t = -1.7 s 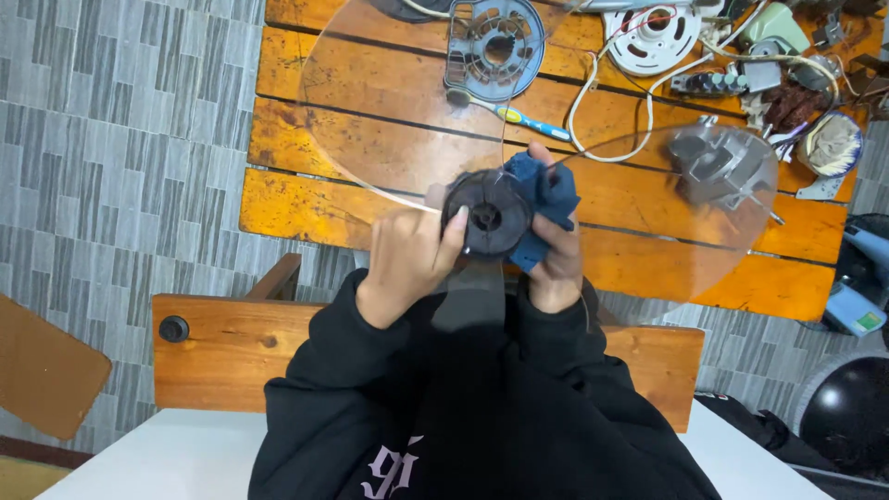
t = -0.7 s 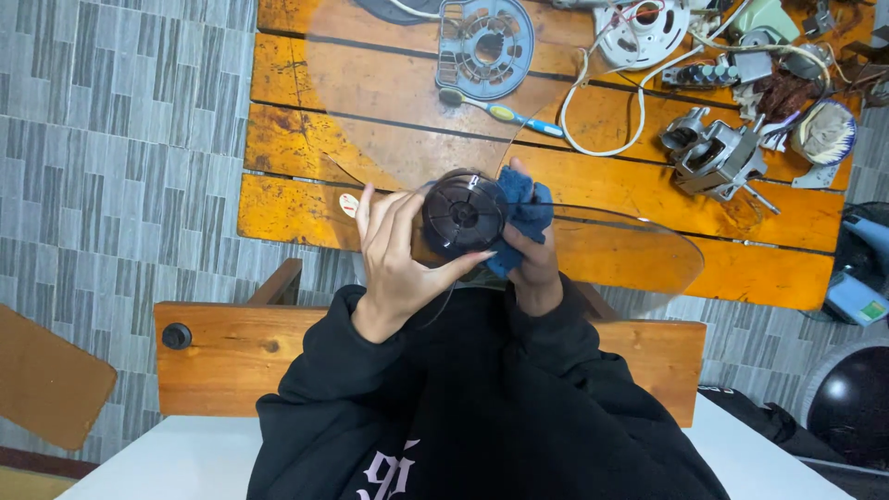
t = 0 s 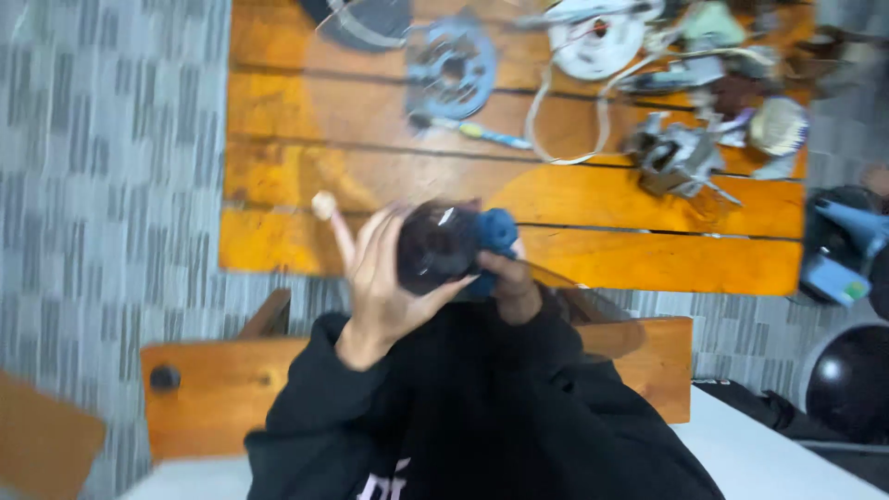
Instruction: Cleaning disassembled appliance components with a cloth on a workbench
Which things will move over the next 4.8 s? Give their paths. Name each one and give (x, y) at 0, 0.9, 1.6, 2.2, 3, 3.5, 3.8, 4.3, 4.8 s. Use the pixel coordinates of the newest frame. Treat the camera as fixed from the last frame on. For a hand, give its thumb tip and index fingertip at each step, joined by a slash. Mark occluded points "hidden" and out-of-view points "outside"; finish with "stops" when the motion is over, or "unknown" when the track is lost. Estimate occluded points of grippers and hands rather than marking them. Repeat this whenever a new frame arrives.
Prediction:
transparent fan blade with dark hub: (439, 247) (428, 246) (403, 243) (414, 238) (429, 228) (434, 229) (443, 232) (467, 216) (422, 226)
blue cleaning cloth: (493, 243) (484, 249) (462, 250) (467, 243) (486, 217) (509, 197) (476, 185) (494, 180) (486, 196)
left hand: (484, 281)/(412, 211) (465, 284)/(407, 211) (447, 272)/(382, 203) (465, 273)/(398, 208) (466, 254)/(417, 185) (467, 249)/(418, 197) (481, 251)/(430, 200) (494, 248)/(451, 187) (418, 182)/(408, 190)
right hand: (480, 243)/(468, 218) (491, 245)/(464, 189) (459, 252)/(455, 186) (452, 241)/(449, 203) (499, 196)/(504, 179) (537, 177)/(567, 145) (491, 181)/(499, 175) (511, 167)/(515, 153) (536, 177)/(542, 165)

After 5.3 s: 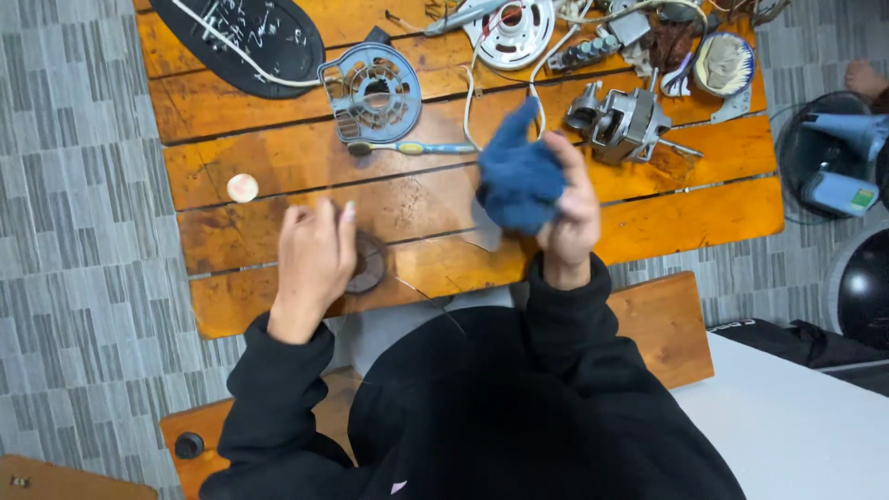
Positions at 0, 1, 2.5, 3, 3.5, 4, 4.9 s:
transparent fan blade with dark hub: (357, 262) (369, 303) (337, 294) (338, 282) (363, 277) (366, 281) (372, 279)
blue cleaning cloth: (520, 176) (482, 194) (466, 241) (463, 239) (416, 257) (432, 245) (460, 220)
left hand: (351, 210)/(337, 225) (398, 263)/(377, 263) (351, 246)/(334, 263) (319, 234)/(317, 243) (332, 228)/(332, 242) (335, 238)/(333, 251) (339, 235)/(340, 251)
right hand: (553, 197)/(548, 142) (446, 205)/(460, 194) (457, 248)/(457, 231) (459, 243)/(462, 242) (399, 272)/(404, 247) (440, 211)/(447, 201) (486, 199)/(491, 188)

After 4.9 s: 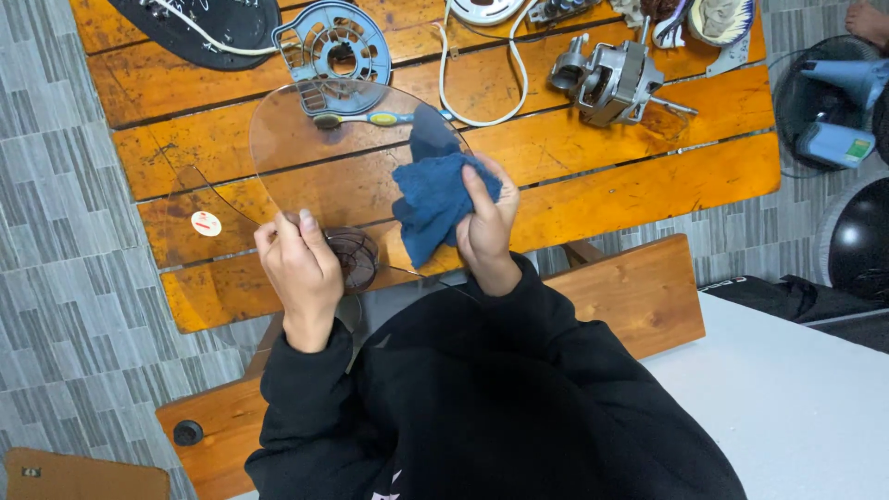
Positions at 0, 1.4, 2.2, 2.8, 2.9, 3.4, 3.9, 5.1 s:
transparent fan blade with dark hub: (347, 260) (330, 270) (357, 285) (353, 295) stops
blue cleaning cloth: (438, 192) (422, 169) (426, 163) (446, 164) (451, 167) (455, 168) (464, 176) (441, 263)
left hand: (307, 215)/(310, 231) (341, 213)/(328, 218) (382, 234)/(362, 245) (384, 249)/(365, 253) (383, 249)/(364, 253) (384, 251)/(367, 254) (386, 251)/(366, 255) (377, 242)/(352, 248)
right hand: (464, 167)/(470, 155) (387, 261)/(359, 227) (379, 214)/(373, 180) (414, 193)/(418, 171) (419, 189)/(426, 172) (421, 182)/(429, 177) (424, 164)/(434, 176) (443, 197)/(417, 212)

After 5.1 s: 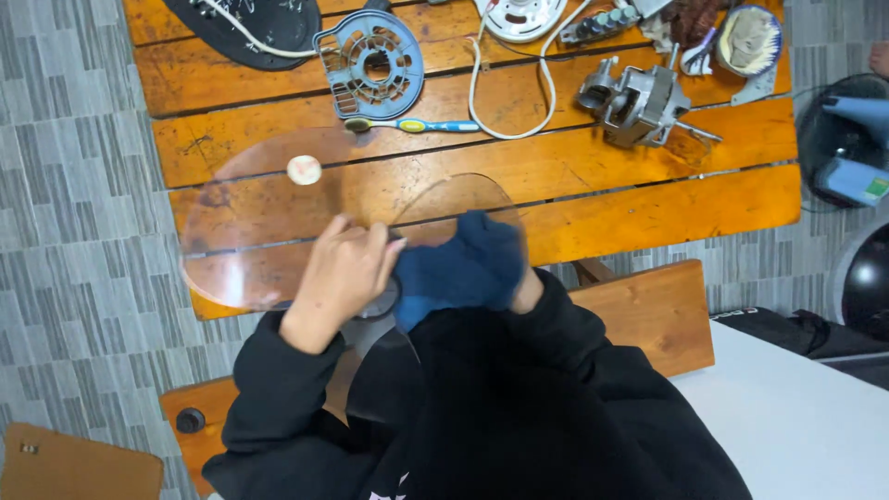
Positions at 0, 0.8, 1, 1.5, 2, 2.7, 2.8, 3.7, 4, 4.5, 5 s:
transparent fan blade with dark hub: (372, 292) (375, 293) (377, 291) (366, 271) (332, 284) (376, 299) (377, 296) (392, 291) (388, 296) (334, 282) (261, 196)
blue cleaning cloth: (461, 269) (490, 255) (486, 255) (490, 259) (460, 285) (454, 225) (455, 217) (434, 247) (441, 233) (529, 190) (554, 169)
left hand: (401, 244)/(377, 248) (414, 252)/(390, 253) (421, 253)/(396, 254) (317, 271)/(268, 268) (282, 250)/(265, 269) (344, 258)/(321, 260) (345, 259)/(321, 263) (366, 252)/(341, 253) (370, 257)/(344, 256) (301, 238)/(279, 238) (216, 146)/(196, 153)
right hand: (468, 205)/(441, 218) (505, 233)/(495, 210) (484, 231)/(478, 192) (491, 249)/(500, 187) (467, 294)/(466, 228) (436, 204)/(447, 190) (433, 203)/(445, 190) (401, 198)/(412, 207) (400, 206)/(404, 204) (521, 141)/(517, 132) (581, 98)/(596, 80)

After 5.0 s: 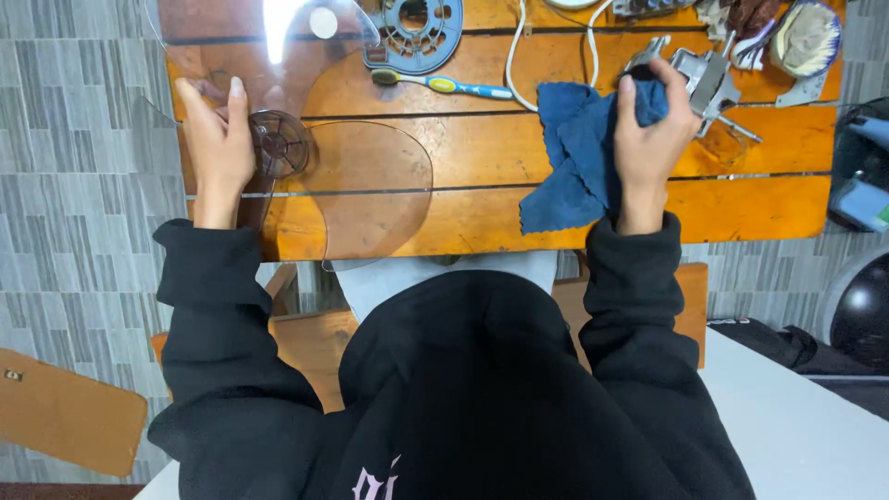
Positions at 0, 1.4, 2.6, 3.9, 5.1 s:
blue cleaning cloth: (586, 153) (619, 107) (580, 140) (516, 165) (526, 155)
light blue slotted motor cover: (413, 22) hidden (502, 232) (495, 230) (478, 198)
left hand: (236, 84)/(214, 89) (262, 100)/(192, 82) (486, 225)/(485, 201) (486, 199)/(482, 208) (469, 187)/(463, 196)

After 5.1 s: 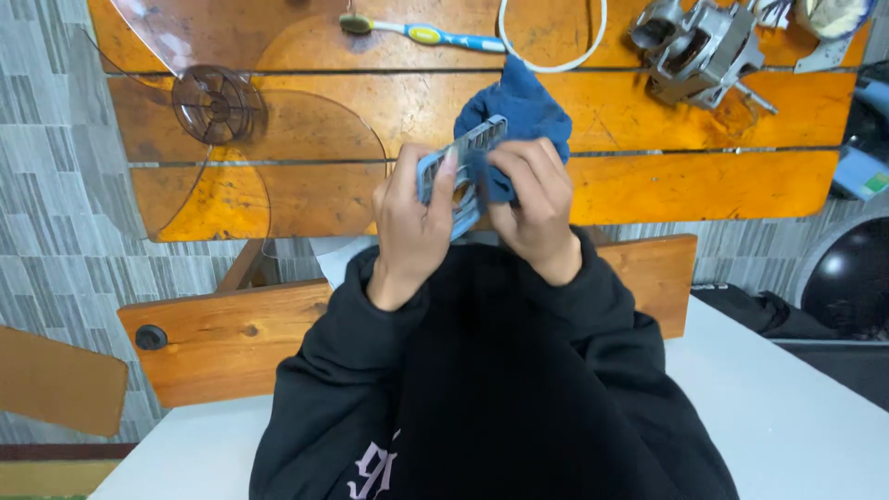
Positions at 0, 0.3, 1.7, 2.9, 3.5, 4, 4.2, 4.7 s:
blue cleaning cloth: (517, 122) (521, 121) (526, 129) (521, 132) (514, 139) (533, 143) (569, 142) (578, 152)
light blue slotted motor cover: (460, 178) (461, 170) (471, 163) (487, 193) (478, 208) (481, 194) (469, 183) (470, 177)
left hand: (450, 162)/(443, 171) (448, 159)/(446, 173) (434, 163)/(435, 176) (482, 175)/(474, 184) (477, 195)/(465, 201) (466, 173)/(463, 185) (444, 163)/(447, 173) (449, 155)/(450, 163)
right hand: (496, 167)/(484, 160) (497, 160)/(490, 156) (513, 155)/(515, 143) (512, 170)/(546, 105) (495, 193)/(511, 156) (520, 176)/(535, 142) (590, 170)/(593, 137) (548, 195)/(561, 161)

